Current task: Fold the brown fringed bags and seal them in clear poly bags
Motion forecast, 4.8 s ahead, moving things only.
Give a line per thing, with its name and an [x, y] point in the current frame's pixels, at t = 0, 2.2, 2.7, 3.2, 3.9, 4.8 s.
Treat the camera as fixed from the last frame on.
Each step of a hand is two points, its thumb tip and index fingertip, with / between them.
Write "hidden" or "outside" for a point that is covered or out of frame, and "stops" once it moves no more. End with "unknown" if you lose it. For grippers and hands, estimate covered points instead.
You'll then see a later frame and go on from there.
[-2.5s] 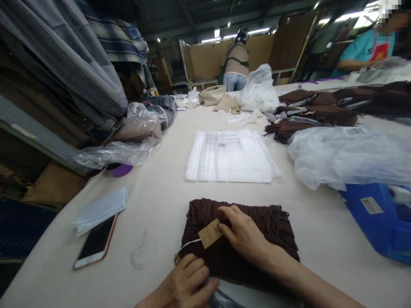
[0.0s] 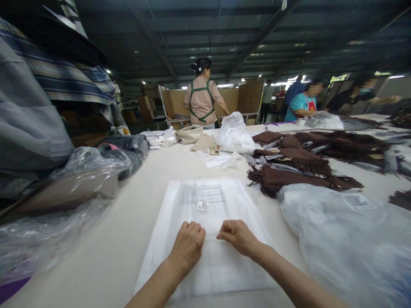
clear poly bag with barcode: [204, 235] hidden hidden outside outside outside

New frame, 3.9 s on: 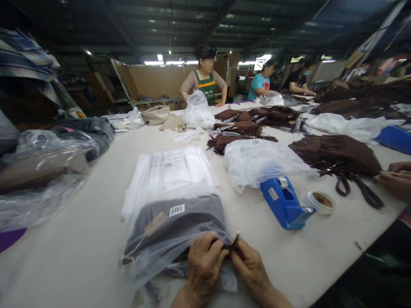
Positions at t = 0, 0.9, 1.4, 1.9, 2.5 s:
brown fringed bag with tag: [173, 231] [175, 225] [183, 227] [181, 228] [180, 226]
clear poly bag with barcode: [175, 233] [178, 231] [185, 238] [186, 237] [183, 234]
left hand: [222, 249]/[224, 244] [215, 227]/[218, 224] [153, 300]/[150, 283] [126, 277]/[129, 280] [118, 285]/[116, 290]
right hand: [230, 250]/[228, 254] [237, 259]/[233, 267] [236, 259]/[236, 259] outside/[153, 286] [164, 248]/[154, 246]

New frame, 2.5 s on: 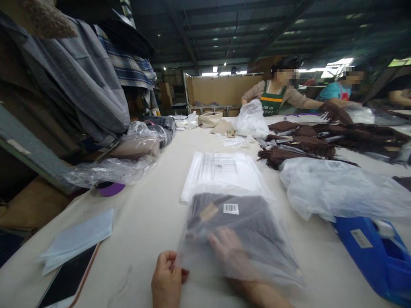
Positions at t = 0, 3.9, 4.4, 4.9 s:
brown fringed bag with tag: [232, 228] [236, 210] [229, 227] [228, 218]
clear poly bag with barcode: [235, 237] [227, 225] [222, 232] [215, 203]
right hand: [216, 242]/[208, 236] [184, 234]/[173, 230] [165, 197]/[172, 198] [262, 127]/[261, 136]

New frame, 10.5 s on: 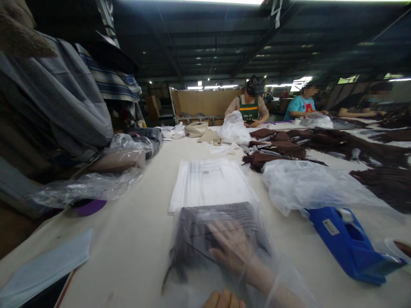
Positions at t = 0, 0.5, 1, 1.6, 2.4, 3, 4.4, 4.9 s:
brown fringed bag with tag: [220, 240] [227, 241] [227, 241] [227, 241] [229, 244] [230, 244] hidden hidden
clear poly bag with barcode: [225, 261] [230, 276] [232, 279] [230, 251] [229, 246] [230, 246] hidden hidden
right hand: [210, 249]/[208, 226] outside outside [299, 283]/[292, 292] [298, 273]/[274, 254] [292, 265]/[276, 257] [401, 239]/[395, 253] outside/[406, 286]

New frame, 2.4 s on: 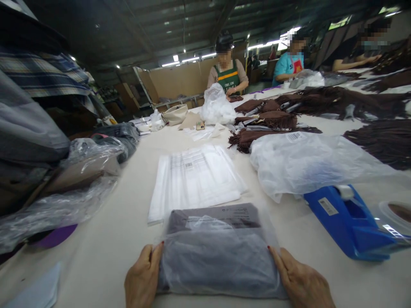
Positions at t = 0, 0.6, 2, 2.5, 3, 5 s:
brown fringed bag with tag: [217, 248] [217, 250] hidden hidden [213, 231] hidden
clear poly bag with barcode: [217, 250] [217, 252] hidden hidden [218, 233] hidden
strip of clear tape: hidden hidden hidden [407, 257] [361, 277] hidden
left hand: [158, 250]/[158, 259] [164, 239]/[160, 250] unknown
right hand: [294, 265]/[268, 246] [288, 259]/[270, 249] outside/[410, 234] outside [367, 281]/[357, 289] [385, 214]/[384, 228]

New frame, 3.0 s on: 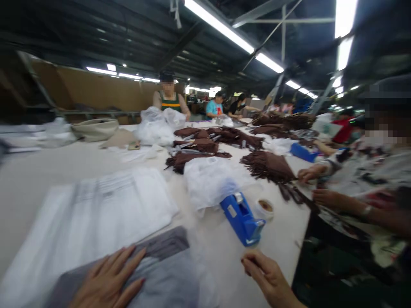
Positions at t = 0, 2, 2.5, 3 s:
brown fringed bag with tag: [132, 278] hidden hidden outside
clear poly bag with barcode: [138, 278] hidden hidden outside
strip of clear tape: hidden hidden [258, 233] outside
right hand: [244, 260]/[242, 269] [250, 209]/[252, 218] [261, 237]/[258, 242] outside

